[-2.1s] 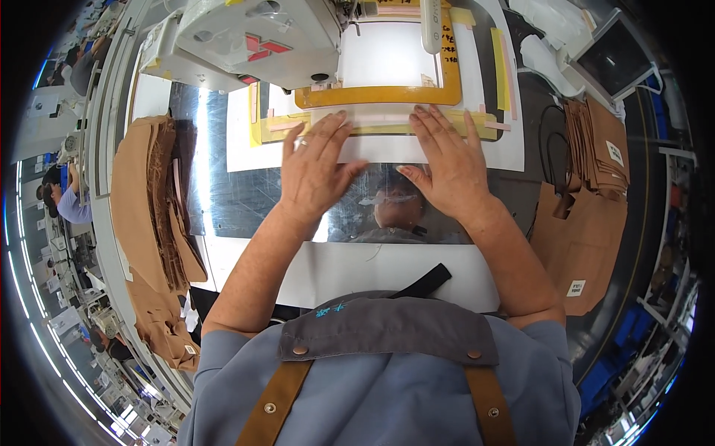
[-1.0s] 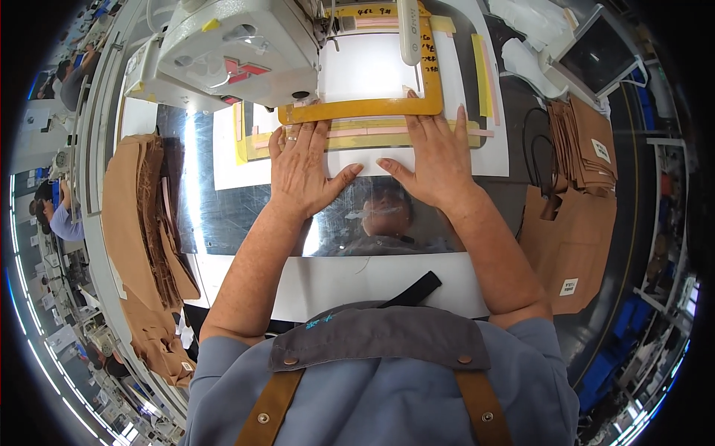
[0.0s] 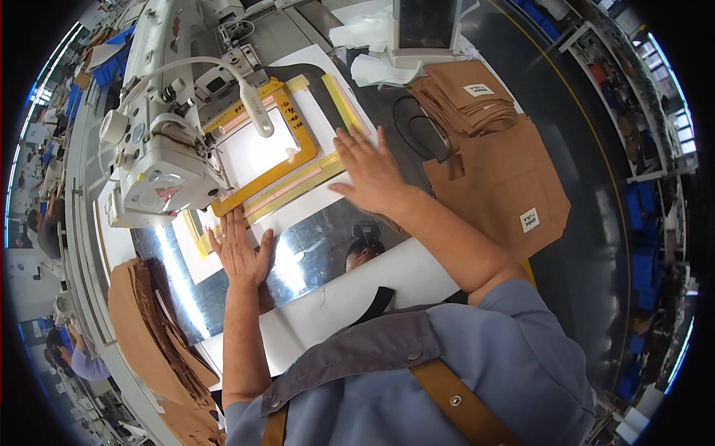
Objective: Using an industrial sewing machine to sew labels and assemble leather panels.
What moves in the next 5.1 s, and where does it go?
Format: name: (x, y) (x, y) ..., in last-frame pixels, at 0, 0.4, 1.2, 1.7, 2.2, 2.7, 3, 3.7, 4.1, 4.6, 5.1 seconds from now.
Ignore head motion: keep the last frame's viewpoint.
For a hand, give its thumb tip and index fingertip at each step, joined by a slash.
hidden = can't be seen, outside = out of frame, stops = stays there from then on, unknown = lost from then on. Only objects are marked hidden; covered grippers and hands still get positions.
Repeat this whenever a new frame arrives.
large brown fabric panel: (134, 334) (134, 334) (134, 352) (134, 349) (136, 356) (286, 273) (297, 275) (300, 271) (307, 260) (301, 249) (301, 243)
left hand: (268, 231)/(233, 206) (252, 264)/(222, 243) (132, 296)/(132, 301) (137, 307)/(136, 311) (134, 310)/(137, 313) (327, 311)/(315, 286) (306, 300)/(283, 277) (235, 255)/(230, 260) (227, 238)/(225, 240) (223, 226)/(219, 229) (227, 228)/(222, 230)
right hand: (331, 184)/(340, 139) (448, 101)/(455, 91) (408, 137)/(406, 123) (388, 159)/(383, 147) (367, 197)/(361, 188) (330, 201)/(313, 202) (381, 194)/(381, 184) (336, 212)/(340, 206) (332, 196)/(344, 173) (336, 171)/(341, 163) (329, 143)/(333, 142)

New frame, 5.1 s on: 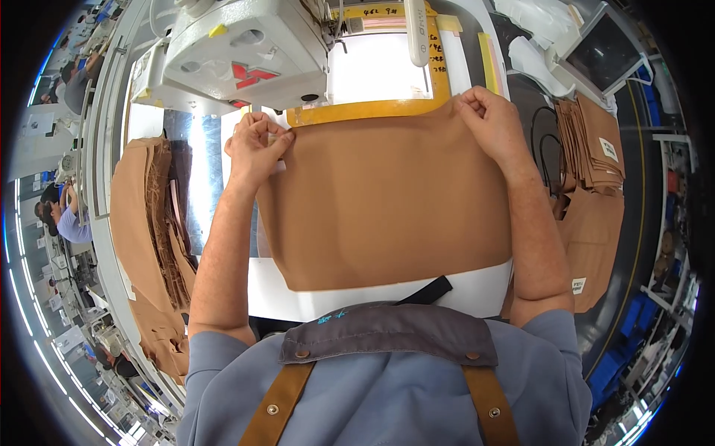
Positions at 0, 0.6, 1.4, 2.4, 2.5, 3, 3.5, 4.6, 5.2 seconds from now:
large brown fabric panel: (382, 201) (390, 203) (375, 131) (396, 87) (394, 85) (393, 81) (387, 84) (367, 80) (367, 80)
left hand: (288, 139)/(280, 138) (287, 154)/(279, 152) (259, 89)/(255, 86) (282, 149)/(262, 123) (283, 145)/(261, 121) (297, 163)/(268, 124) (289, 177)/(262, 138) (300, 167)/(265, 132) (301, 166)/(261, 131)
right hand: (457, 106)/(459, 106) (467, 123)/(470, 122) (441, 37)/(449, 39) (462, 138)/(474, 99) (463, 128)/(476, 92) (467, 27)/(477, 9) (479, 143)/(482, 111) (485, 153)/(487, 119) (482, 156)/(484, 122)

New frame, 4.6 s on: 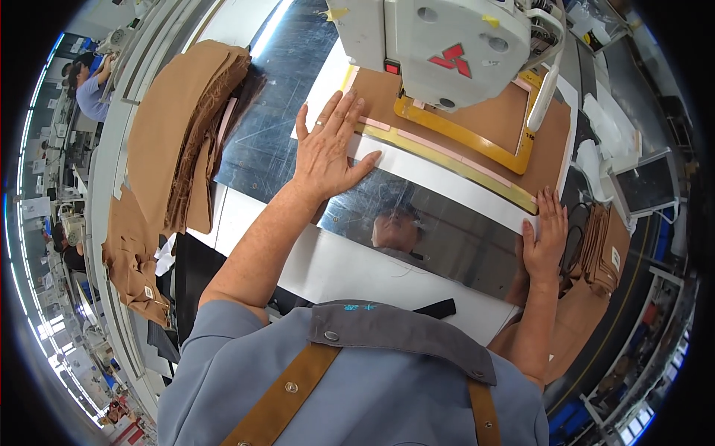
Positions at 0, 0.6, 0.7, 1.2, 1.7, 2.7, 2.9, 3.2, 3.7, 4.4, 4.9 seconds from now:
left hand: (374, 152)/(357, 104) (374, 152)/(353, 101) (369, 151)/(349, 100) (361, 144)/(349, 96) (361, 148)/(343, 101) (364, 141)/(349, 100) stops
right hand: (526, 219)/(539, 193) (522, 220)/(535, 194) (521, 221)/(535, 194) (517, 217)/(532, 191) (509, 214)/(533, 187) (514, 208)/(533, 182) stops

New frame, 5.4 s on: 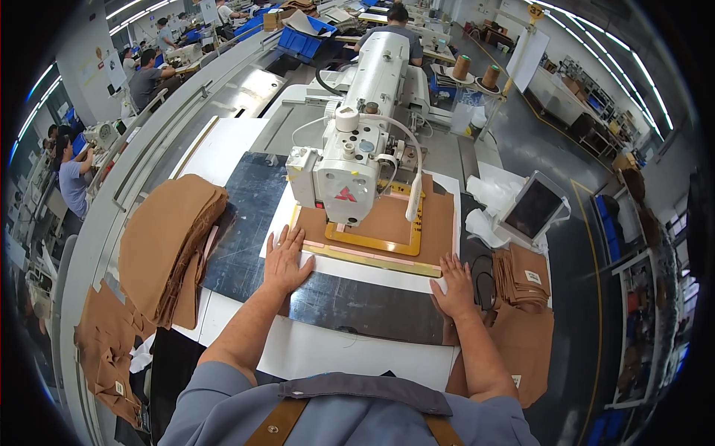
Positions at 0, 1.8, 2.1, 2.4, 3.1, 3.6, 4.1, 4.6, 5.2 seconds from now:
small brown pocket piece with white label: (531, 270) (531, 270) (531, 270) (531, 270) (531, 270) (531, 270) (527, 269) (507, 264) (387, 292)
right hand: (433, 282)/(443, 258) (433, 280)/(441, 257) (433, 282)/(443, 258) (429, 282)/(440, 258) (465, 246)/(470, 234) (481, 242)/(483, 233) (508, 277)/(524, 268) (505, 271)/(507, 270) (392, 274)/(395, 262)

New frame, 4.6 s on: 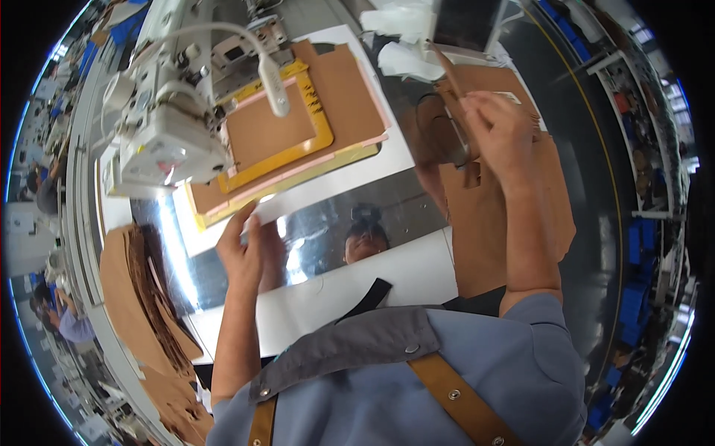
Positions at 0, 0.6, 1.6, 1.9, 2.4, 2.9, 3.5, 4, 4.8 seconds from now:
small brown pocket piece with white label: (460, 98) (313, 214) (285, 219) (304, 219) (277, 230) (251, 263) (259, 257) (257, 252) (254, 248)
left hand: (254, 216)/(254, 204) (278, 199)/(273, 194) (257, 251)/(267, 264) (258, 258)/(265, 273) (229, 240)/(218, 237) (251, 245)/(259, 221) (256, 234)/(258, 220) (258, 233)/(257, 221) (248, 228)/(252, 220)
right hand: (464, 108)/(466, 106) (313, 183)/(308, 167) (366, 176)/(362, 171) (365, 184)/(366, 177) (340, 226)/(342, 220) (271, 244)/(261, 235) (271, 216)/(270, 211) (264, 220)/(266, 219) (274, 219)/(277, 217)

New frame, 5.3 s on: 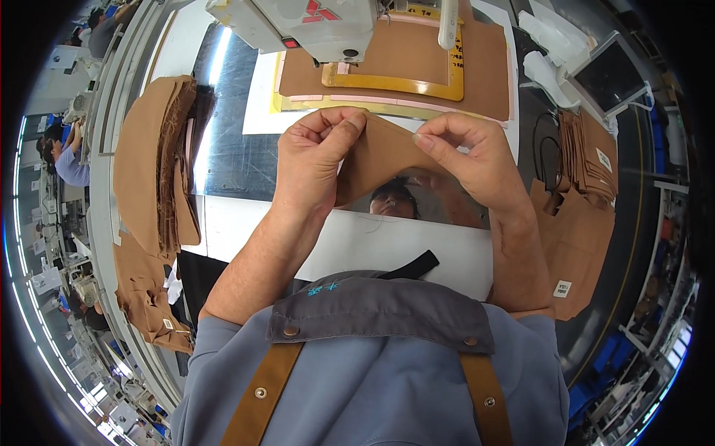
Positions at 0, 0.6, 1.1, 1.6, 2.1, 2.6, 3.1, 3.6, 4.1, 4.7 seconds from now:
small brown pocket piece with white label: (380, 154) (385, 139) (382, 129) (371, 128) (408, 143) (439, 144) (421, 138) (411, 106) (416, 93) (402, 61)
left hand: (356, 118)/(360, 114) (303, 102)/(311, 98) (300, 99)/(307, 96) (326, 104)/(326, 99) (401, 137)/(402, 117) (390, 137)/(383, 126) (381, 98)/(381, 97) (366, 105)/(348, 86) (369, 113)/(367, 109) (355, 99)/(354, 80)
right hand: (419, 141)/(417, 140) (461, 124)/(454, 114) (459, 121)/(450, 105) (463, 121)/(466, 105) (403, 133)/(411, 108) (478, 114)/(467, 112) (455, 92)/(460, 78) (385, 58)/(390, 55) (386, 47)/(393, 45) (374, 19)/(378, 19)

